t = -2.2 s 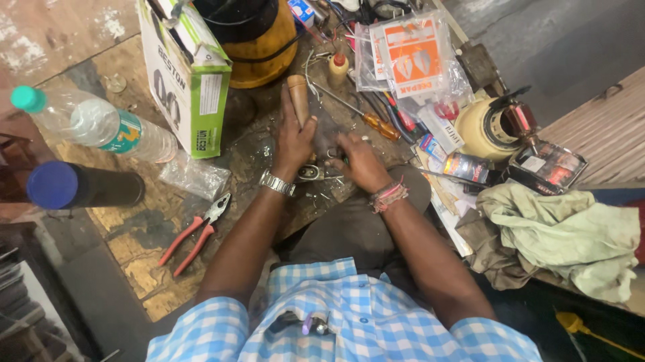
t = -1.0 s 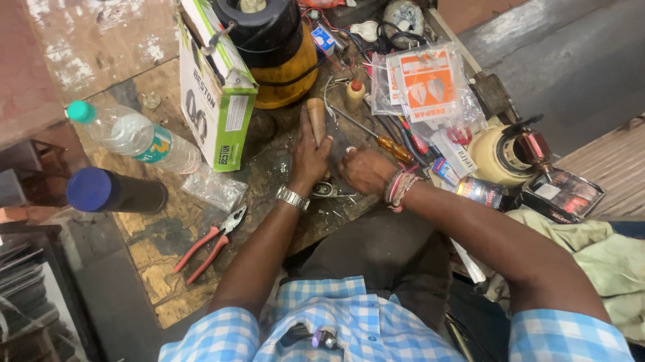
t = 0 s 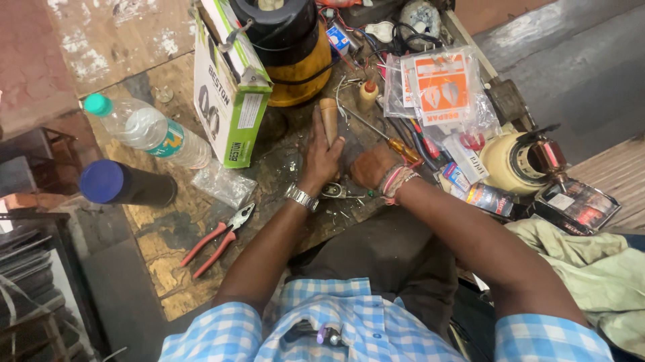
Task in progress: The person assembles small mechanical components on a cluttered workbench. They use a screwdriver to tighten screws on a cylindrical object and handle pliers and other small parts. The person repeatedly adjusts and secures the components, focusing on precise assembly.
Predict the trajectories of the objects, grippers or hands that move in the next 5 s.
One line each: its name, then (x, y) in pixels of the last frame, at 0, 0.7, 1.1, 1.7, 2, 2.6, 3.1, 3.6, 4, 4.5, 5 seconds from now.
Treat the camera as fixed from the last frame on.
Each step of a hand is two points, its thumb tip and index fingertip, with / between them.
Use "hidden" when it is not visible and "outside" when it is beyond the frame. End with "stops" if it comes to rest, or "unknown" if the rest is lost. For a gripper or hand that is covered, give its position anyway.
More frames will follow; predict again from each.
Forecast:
left hand: (341, 139)/(314, 107) (341, 137)/(312, 105) (338, 139)/(311, 108) (339, 140)/(310, 109) (339, 138)/(311, 107) (341, 138)/(312, 106) (342, 138)/(312, 106) (343, 138)/(313, 106) (342, 140)/(313, 106) (344, 144)/(311, 103) (320, 96)/(315, 86)
right hand: (361, 175)/(371, 176) (351, 171)/(358, 174) (357, 174)/(363, 177) (358, 175)/(364, 179) (354, 167)/(364, 173) (365, 167)/(373, 159) (355, 181)/(359, 171) (362, 177)/(362, 170) (378, 165)/(373, 156) (381, 149)/(379, 139) (350, 178)/(361, 169)

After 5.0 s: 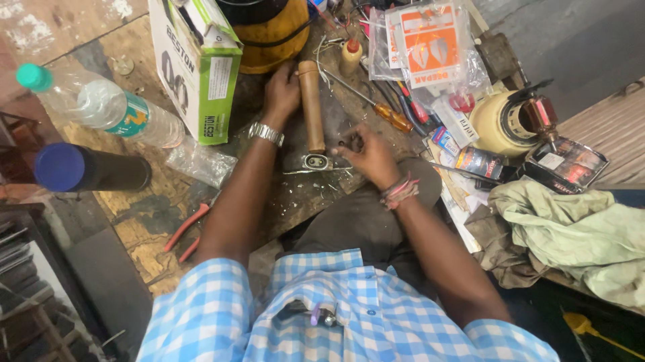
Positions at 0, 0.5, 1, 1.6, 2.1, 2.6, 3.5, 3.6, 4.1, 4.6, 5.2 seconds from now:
metal clothes iron with wooden handle: (312, 116) (313, 114) (314, 155) (314, 142) (307, 123) stops
small green screwdriver: (355, 144) (356, 145) (358, 146) (358, 146) (358, 143) (363, 152) (343, 146) (342, 145) (348, 142) (356, 106) (350, 138)
left hand: (299, 61)/(293, 51) (298, 78)/(298, 76) (307, 80)/(300, 90) (304, 78)/(297, 76) (293, 48)/(282, 41) (294, 44)/(284, 38) (293, 41)/(282, 34) (293, 43)/(282, 35) (289, 45)/(277, 37) (289, 43)/(278, 37) (286, 42)/(269, 37)
right hand: (336, 149)/(347, 139) (297, 118)/(319, 90) (311, 173)/(318, 137) (366, 134)/(373, 117) (358, 149)/(370, 137) (365, 163)/(370, 148) (344, 156)/(347, 148) (343, 159)/(345, 149) (350, 151)/(352, 140) (346, 131)/(344, 129) (343, 143)/(350, 134)

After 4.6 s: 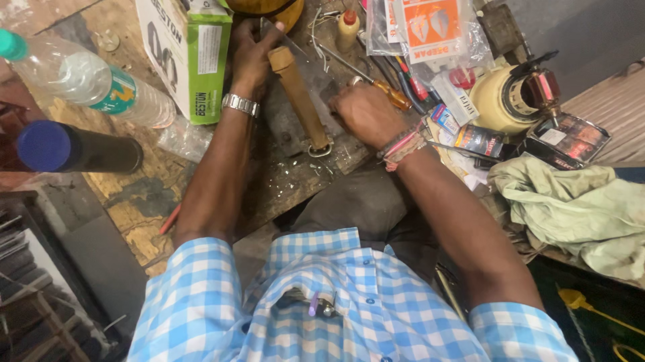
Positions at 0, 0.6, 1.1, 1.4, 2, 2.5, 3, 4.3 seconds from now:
small green screwdriver: (353, 84) (347, 118) (365, 106) (375, 99) (352, 116) hidden hidden hidden
left hand: (283, 17)/(270, 11) (279, 16)/(262, 12) (284, 20)/(273, 17) (277, 22)/(267, 22) (280, 23)/(268, 21) (281, 24)/(272, 25) (280, 26)/(267, 23) (277, 41)/(276, 39)
right hand: (343, 111)/(341, 109) (340, 123)/(347, 114) (345, 122)/(353, 115) (367, 101)/(377, 92) (351, 119)/(354, 105) (344, 125)/(340, 114) (344, 126)/(339, 115) (333, 130)/(335, 106)

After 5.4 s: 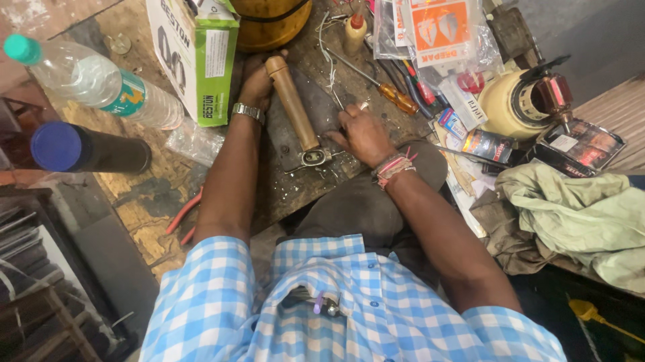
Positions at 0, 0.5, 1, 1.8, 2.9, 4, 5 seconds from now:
right hand: (329, 137)/(344, 125) (333, 136)/(338, 125) (332, 137)/(340, 126) (333, 138)/(332, 130) (327, 130)/(336, 135) (321, 122)/(331, 125) (345, 126)/(353, 106)

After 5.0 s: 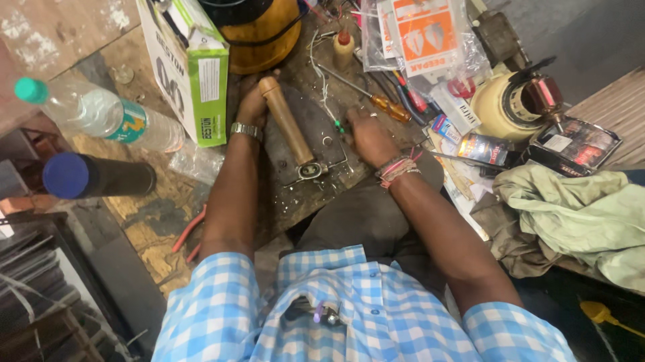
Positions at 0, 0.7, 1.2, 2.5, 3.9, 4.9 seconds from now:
metal clothes iron with wooden handle: (291, 125) (306, 124) (308, 122) (313, 115) stops
small green screwdriver: (338, 124) (360, 114) (350, 126) (349, 116) (355, 127) (355, 127)
red-handled pliers: (192, 231) (192, 231) (192, 231) (192, 231) (225, 191) (396, 115)
left hand: (281, 62)/(280, 63) (248, 64)/(241, 55) (312, 105)/(288, 77) (298, 153)/(287, 152) (237, 209)/(221, 166) (320, 80)/(307, 45)
right hand: (344, 137)/(350, 117) (368, 115)/(374, 108) (367, 123)/(369, 112) (346, 136)/(348, 125) (360, 178)/(357, 165) (414, 144)/(411, 120)

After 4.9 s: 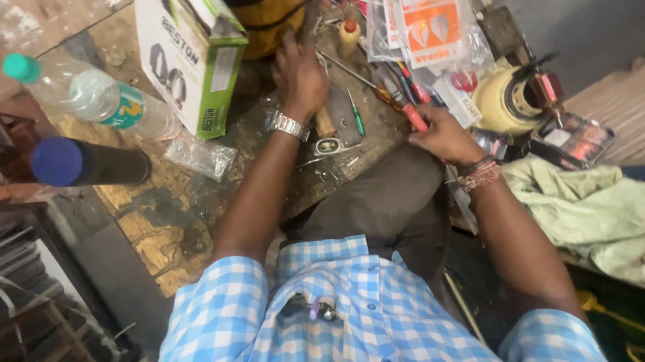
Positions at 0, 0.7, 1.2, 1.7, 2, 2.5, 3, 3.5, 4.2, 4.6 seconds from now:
red-handled pliers: (401, 106) (387, 116) (375, 111) (370, 103) (369, 104) (367, 108) (367, 108) (371, 114) (366, 107) (371, 117)
left hand: (320, 69)/(307, 32) (318, 67)/(314, 54) (317, 65)/(313, 47) (318, 68)/(312, 50) (323, 69)/(311, 48) (324, 69)/(312, 51) (320, 70)/(314, 55) (317, 66)/(311, 44) stops
right hand: (412, 137)/(410, 112) (402, 134)/(393, 121) (395, 115)/(382, 99) (394, 96)/(371, 90) (396, 98)/(375, 92) (395, 101)/(371, 94) (388, 115)/(380, 102) (389, 121)/(378, 104) (381, 112)/(378, 96) (384, 128)/(378, 113)

